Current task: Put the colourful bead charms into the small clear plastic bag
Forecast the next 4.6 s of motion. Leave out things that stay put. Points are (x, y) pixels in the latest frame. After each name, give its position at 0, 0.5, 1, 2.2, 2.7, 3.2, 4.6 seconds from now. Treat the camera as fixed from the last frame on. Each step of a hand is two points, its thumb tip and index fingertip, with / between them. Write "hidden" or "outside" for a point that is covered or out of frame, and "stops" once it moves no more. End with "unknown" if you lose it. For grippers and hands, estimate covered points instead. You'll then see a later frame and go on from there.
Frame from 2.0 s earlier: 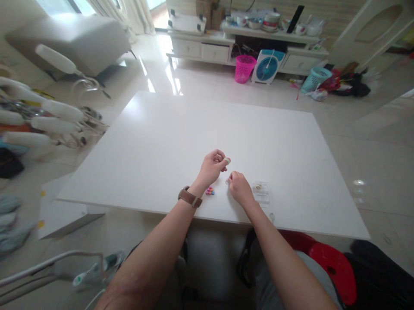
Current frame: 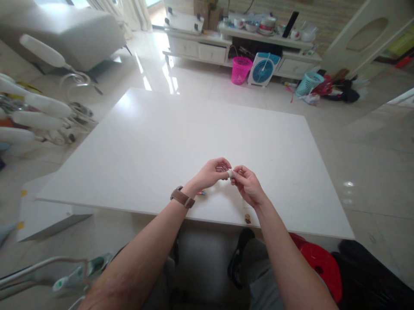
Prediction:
small whitish charm: (230, 172) (228, 173) (229, 173) (238, 178) (238, 179) (258, 190) hidden
left hand: (234, 174)/(231, 171) (231, 172)/(230, 172) (231, 175)/(230, 174) (240, 178)/(238, 177) (241, 182)/(239, 178) (241, 190)/(243, 182) (247, 202)/(255, 190)
right hand: (232, 172)/(235, 173) (232, 172)/(232, 171) (229, 174)/(231, 173) (236, 177)/(238, 176) (237, 180)/(239, 179) (260, 188)/(261, 188) (259, 196)/(258, 198)

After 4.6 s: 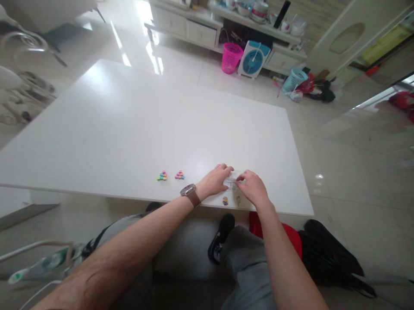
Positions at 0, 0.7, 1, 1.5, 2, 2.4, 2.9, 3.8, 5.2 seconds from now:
small clear plastic container: (231, 183) (230, 183) (230, 182) (224, 177) (213, 169) (213, 169) (215, 170) (211, 167) (212, 171)
left hand: (227, 186)/(234, 174) (223, 187)/(235, 174) (221, 187)/(234, 175) (216, 182)/(229, 172) (205, 173)/(216, 161) (181, 159)/(190, 156) (195, 151)/(198, 155) (180, 177)/(188, 174) (187, 165)/(201, 160)
right hand: (238, 181)/(237, 183) (234, 190)/(230, 169) (234, 190)/(228, 168) (229, 185)/(223, 165) (219, 179)/(214, 158) (213, 178)/(214, 158) (187, 180)/(182, 173) (207, 164)/(204, 164) (211, 177)/(209, 159)

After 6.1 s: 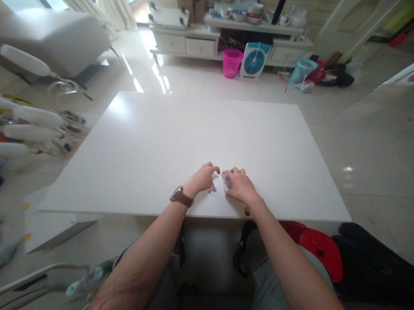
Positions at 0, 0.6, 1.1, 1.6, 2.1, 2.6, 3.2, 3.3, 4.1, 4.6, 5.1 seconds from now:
left hand: (208, 178)/(220, 175) (210, 178)/(222, 175) (213, 176)/(222, 174) (212, 181)/(220, 177) (208, 192)/(217, 185) (208, 190)/(217, 186) (210, 192)/(218, 184) (209, 191)/(217, 185) (208, 190)/(216, 188) (209, 187)/(215, 189) (207, 187)/(212, 189)
right hand: (230, 189)/(222, 175) (229, 189)/(222, 175) (229, 188)/(222, 174) (229, 190)/(222, 170) (230, 189)/(222, 172) (231, 192)/(221, 176) (230, 189)/(221, 173) (230, 189)/(222, 172) (228, 189)/(220, 174) (219, 195)/(218, 176) (215, 191)/(216, 189)

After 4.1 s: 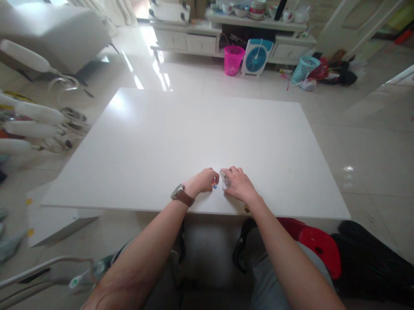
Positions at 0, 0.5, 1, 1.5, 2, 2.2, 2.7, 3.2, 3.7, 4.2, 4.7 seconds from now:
blue bead charm: (215, 187) (215, 187) (221, 183) (227, 178) (232, 174) (233, 179) stops
right hand: (229, 186)/(221, 171) (219, 192)/(219, 173) (216, 188)/(217, 186) (218, 183)/(214, 184) (233, 173)/(232, 175) (235, 177)/(234, 180) (237, 178)/(233, 180) (240, 178)/(234, 182) (240, 179)/(233, 182) (240, 179)/(233, 181) (238, 177)/(232, 178)

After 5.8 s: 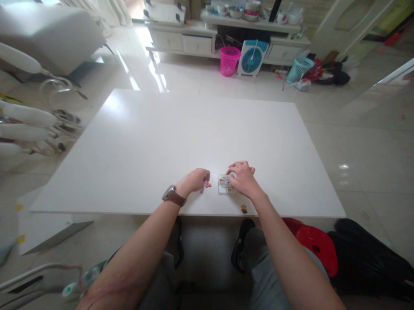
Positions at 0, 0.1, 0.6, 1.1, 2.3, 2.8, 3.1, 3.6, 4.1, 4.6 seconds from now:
reddish pink bead charm: hidden hidden hidden hidden (217, 178) (228, 173) (232, 180) stops
left hand: (204, 185)/(208, 184) (204, 186)/(208, 184) (202, 187)/(207, 186) (202, 189)/(208, 185) (215, 184)/(219, 181) (215, 178)/(216, 175) stops
right hand: (232, 176)/(227, 177) (232, 176)/(227, 177) (232, 177)/(227, 177) (231, 177)/(226, 178) (220, 180)/(216, 181) (229, 173)/(228, 175) (233, 178)/(233, 180) (233, 180)/(232, 183) (235, 180)/(231, 183) (236, 177)/(232, 181)

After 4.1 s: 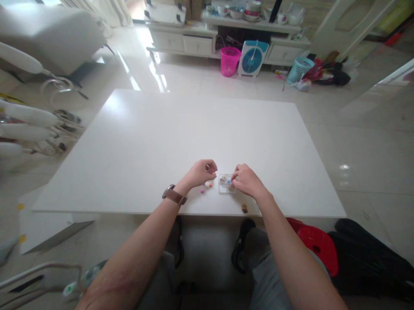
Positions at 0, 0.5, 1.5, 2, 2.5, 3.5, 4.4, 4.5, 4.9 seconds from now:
pink bead charm: (215, 174) (215, 173) (225, 172) (231, 180) (230, 179) hidden hidden hidden hidden
purple-pink bead charm: hidden hidden hidden hidden hidden (225, 172) (231, 178) stops
left hand: (215, 177)/(216, 173) (216, 176)/(216, 174) (224, 175)/(224, 170) (212, 172)/(216, 170) (206, 172)/(211, 170) (218, 173)/(222, 169) (216, 172)/(221, 171) stops
right hand: (235, 179)/(232, 183) (237, 177)/(233, 181) (227, 174)/(225, 176) (232, 177)/(231, 180) (230, 176)/(230, 179) (228, 171)/(225, 172) (234, 176)/(235, 179) stops

